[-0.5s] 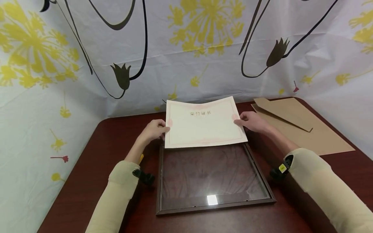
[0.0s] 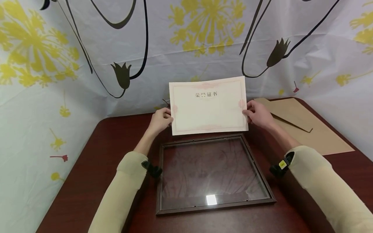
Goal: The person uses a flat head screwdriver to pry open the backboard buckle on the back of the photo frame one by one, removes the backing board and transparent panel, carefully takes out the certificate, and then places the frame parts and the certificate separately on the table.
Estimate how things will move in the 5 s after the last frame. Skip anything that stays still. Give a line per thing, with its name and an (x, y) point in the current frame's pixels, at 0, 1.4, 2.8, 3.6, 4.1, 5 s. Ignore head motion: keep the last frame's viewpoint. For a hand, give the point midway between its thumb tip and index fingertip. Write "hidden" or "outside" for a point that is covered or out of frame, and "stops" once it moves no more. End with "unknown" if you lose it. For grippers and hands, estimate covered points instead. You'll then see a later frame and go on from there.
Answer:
cream certificate with pink border: (209, 107) (214, 123) stops
left hand: (176, 116) (182, 133) (168, 142) (166, 155) (166, 146) (166, 143)
right hand: (247, 111) (253, 124) (247, 139) (249, 148) (248, 143) (249, 144)

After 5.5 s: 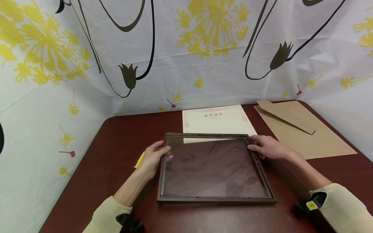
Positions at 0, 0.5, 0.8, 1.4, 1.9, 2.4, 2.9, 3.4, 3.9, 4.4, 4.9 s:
transparent plastic panel: (212, 166) (212, 170) (213, 171) (212, 169) (211, 169) (207, 167) (190, 155) (167, 132) (148, 119) (141, 121) (144, 129)
left hand: (170, 144) (170, 151) (170, 153) (173, 153) (176, 153) (172, 151) (158, 139) (130, 116) (109, 104) (105, 109) (110, 118)

